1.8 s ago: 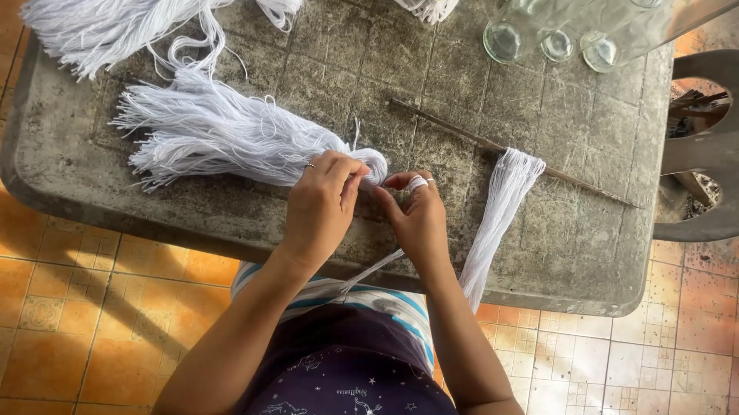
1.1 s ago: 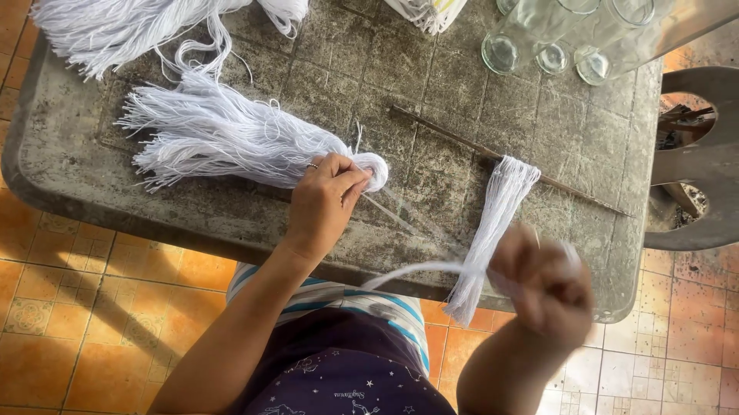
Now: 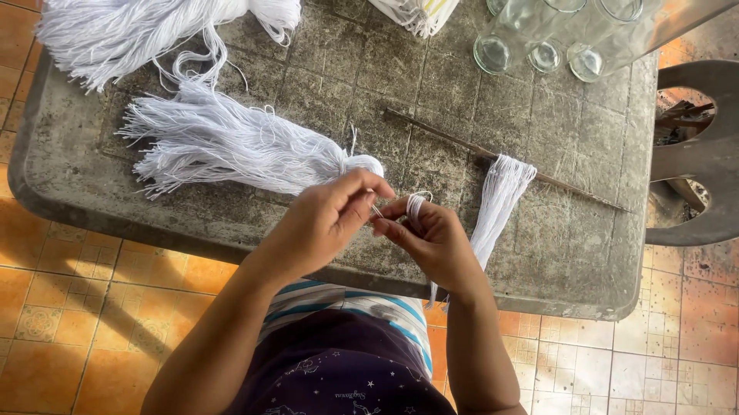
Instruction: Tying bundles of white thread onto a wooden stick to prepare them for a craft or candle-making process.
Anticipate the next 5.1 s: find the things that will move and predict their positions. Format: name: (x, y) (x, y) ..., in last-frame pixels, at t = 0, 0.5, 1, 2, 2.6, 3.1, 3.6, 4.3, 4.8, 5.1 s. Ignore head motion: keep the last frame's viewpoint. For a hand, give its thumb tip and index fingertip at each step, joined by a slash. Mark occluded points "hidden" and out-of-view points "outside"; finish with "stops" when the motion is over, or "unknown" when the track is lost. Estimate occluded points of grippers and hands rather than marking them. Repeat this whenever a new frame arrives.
small bunch of white threads: (415, 210) (399, 217) (393, 225) (422, 217) (419, 219) (414, 215) (415, 220) (504, 218) (468, 226) (474, 213)
left hand: (367, 202)/(383, 199) (378, 202)/(385, 213) (368, 196)/(376, 198) (385, 230)/(388, 249) (382, 227)/(382, 250) (380, 228)/(387, 247) (378, 227)/(377, 255) (312, 207)/(319, 186) (285, 169)/(281, 171) (342, 185)/(342, 182)
right hand: (376, 228)/(373, 219) (363, 226)/(366, 233) (363, 242)/(363, 244) (389, 223)/(379, 216) (391, 228)/(378, 219) (384, 226)/(373, 224) (380, 228)/(373, 219) (553, 185)/(545, 183) (485, 202)/(477, 204) (439, 214)/(453, 187)

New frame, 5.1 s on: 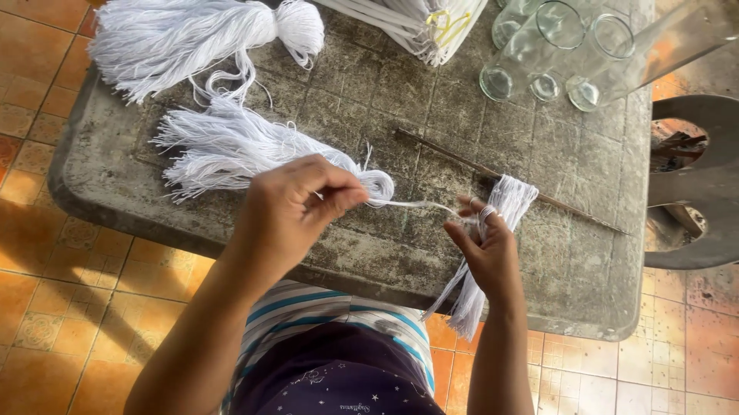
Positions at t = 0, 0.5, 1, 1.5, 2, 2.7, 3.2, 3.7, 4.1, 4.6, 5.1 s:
small bunch of white threads: (480, 225) (457, 219) (457, 239) (451, 225) (442, 226) (424, 229) (420, 232) (426, 234) (420, 232) (402, 235) (452, 255)
left hand: (363, 193)/(362, 191) (376, 249)/(383, 249) (411, 250)/(416, 240) (420, 247)/(414, 229) (406, 230)/(419, 227) (403, 227)/(402, 226) (389, 221)/(390, 223) (372, 210)/(365, 196) (400, 251)/(398, 240) (376, 220)/(395, 211) (392, 291)/(382, 307)
right hand: (446, 227)/(459, 203) (398, 225)/(405, 222) (423, 254)/(426, 243) (415, 228)/(420, 226) (423, 233)/(418, 236) (416, 222)/(408, 227) (409, 227)/(399, 234) (405, 235)/(401, 238) (414, 252)/(403, 239) (427, 231)/(388, 236) (515, 205)/(480, 203)

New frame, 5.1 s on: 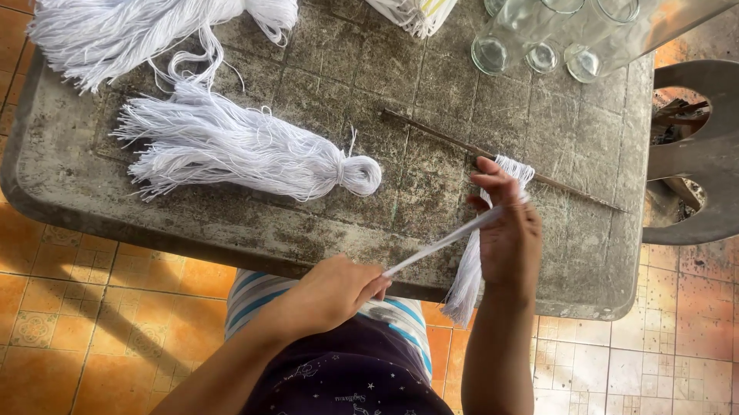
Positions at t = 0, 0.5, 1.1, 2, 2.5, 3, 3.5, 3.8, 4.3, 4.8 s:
small bunch of white threads: (448, 240) (405, 178) (411, 178) (398, 176) (410, 179) (434, 188) (480, 268) (482, 231) (406, 209) (409, 206)
left hand: (385, 280)/(376, 296) (346, 172)/(355, 170) (343, 173)/(351, 172) (343, 174)/(352, 172) (341, 173)/(350, 170) (344, 173)/(354, 168) (355, 181)/(373, 169) (358, 208)/(382, 187) (367, 209)/(380, 200) (372, 232)/(390, 236)
right hand: (514, 184)/(476, 183) (366, 179)/(379, 181) (378, 183)/(382, 186) (365, 181)/(372, 184) (381, 181)/(383, 185) (394, 185)/(409, 187) (436, 284)/(445, 297) (485, 183)/(484, 182) (367, 232)/(366, 210) (390, 202)/(385, 232)

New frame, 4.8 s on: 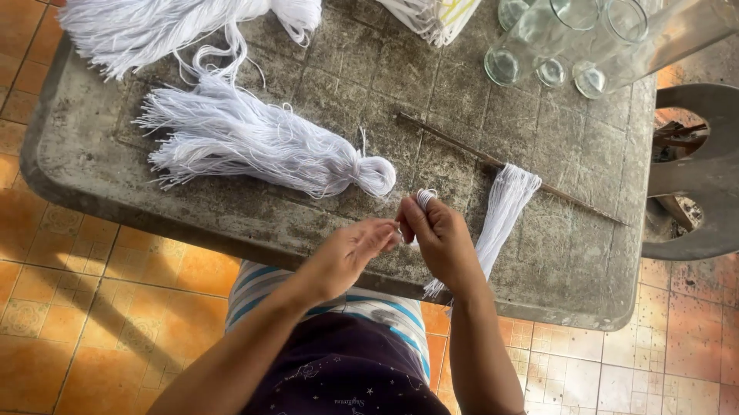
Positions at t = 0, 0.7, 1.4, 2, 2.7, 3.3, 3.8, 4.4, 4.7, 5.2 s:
small bunch of white threads: (424, 204) (437, 213) (430, 215) (419, 218) (419, 215) (486, 210) (447, 209) (439, 233) (433, 214) (456, 230)
left hand: (388, 228)/(403, 233) (400, 216)/(402, 228) (388, 210)/(390, 217) (393, 214)/(393, 222) (397, 220)/(389, 202) (335, 201)/(359, 184) (389, 219)/(394, 212) (394, 210)/(381, 212) (392, 218)/(392, 209) (408, 240)/(410, 236)
right hand: (405, 199)/(398, 229) (409, 212)/(398, 203) (418, 206)/(399, 211) (396, 216)/(386, 231) (394, 213)/(388, 210) (476, 195)/(481, 200) (412, 220)/(422, 222) (496, 203)/(469, 230) (394, 222)/(400, 213) (408, 244)/(410, 237)

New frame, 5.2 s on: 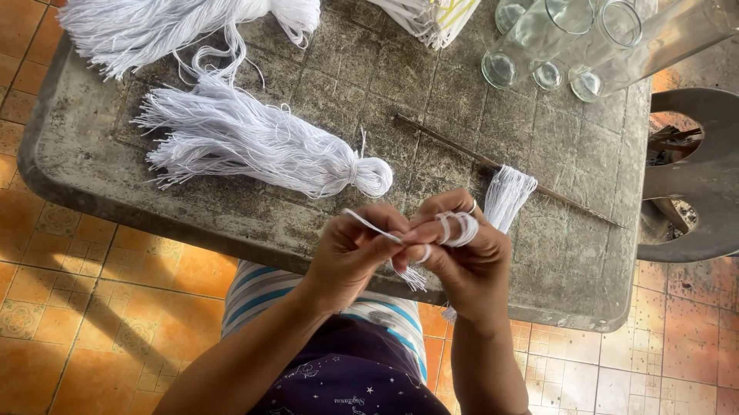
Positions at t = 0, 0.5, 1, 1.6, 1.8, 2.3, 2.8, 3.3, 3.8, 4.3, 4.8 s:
small bunch of white threads: (450, 232) (447, 211) (441, 217) (436, 211) (426, 214) (427, 217) (436, 210) (406, 212) (455, 233) (476, 252) (431, 209)
left hand: (403, 242)/(406, 237) (412, 243)/(409, 241) (414, 214)/(413, 212) (410, 210)/(408, 212) (397, 202)/(390, 206) (382, 186)/(378, 193) (401, 209)/(394, 216) (389, 200)/(404, 180) (411, 261)/(404, 278) (425, 275)/(427, 281) (363, 175)/(372, 166)
right hand: (403, 245)/(405, 238) (421, 216)/(426, 215) (420, 227)/(425, 225) (431, 208)/(416, 216) (431, 209)/(411, 215) (411, 216)/(407, 216) (411, 217)/(412, 216) (426, 205)/(393, 211) (491, 192)/(464, 188) (531, 209)/(495, 212) (381, 180)/(394, 191)

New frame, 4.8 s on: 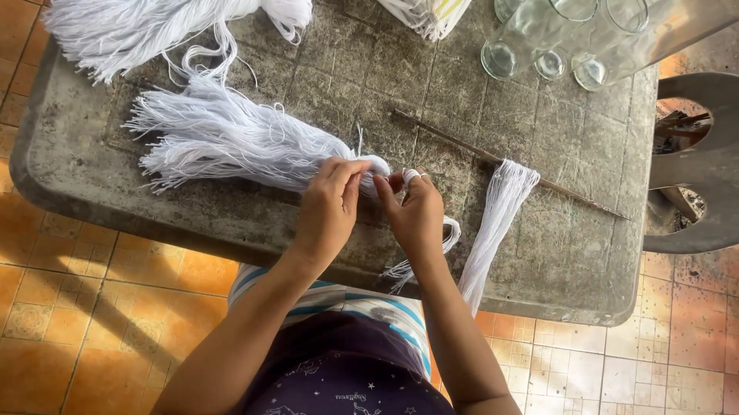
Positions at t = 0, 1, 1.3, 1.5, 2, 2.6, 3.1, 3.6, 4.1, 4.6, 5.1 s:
small bunch of white threads: (430, 207) (490, 239) (493, 220) (420, 216) (411, 219) (423, 212) (421, 212) (434, 212) (418, 221) (433, 213) (486, 221)
left hand: (359, 175)/(368, 165) (373, 215)/(397, 199) (338, 188)/(352, 177) (384, 206)/(396, 197) (380, 207)/(394, 215) (386, 232)/(382, 249) (383, 239)/(378, 256) (376, 237)/(379, 189) (393, 264)/(378, 162) (385, 257)/(385, 174) (324, 202)/(325, 193)
right hand: (377, 179)/(391, 190) (489, 189)/(487, 200) (477, 203)/(487, 200) (380, 234)/(387, 214) (373, 228)/(373, 237) (398, 212)/(384, 214) (395, 217)/(386, 215) (394, 219)/(390, 216) (389, 237)/(381, 229) (426, 212)/(422, 211) (548, 185)/(540, 181)

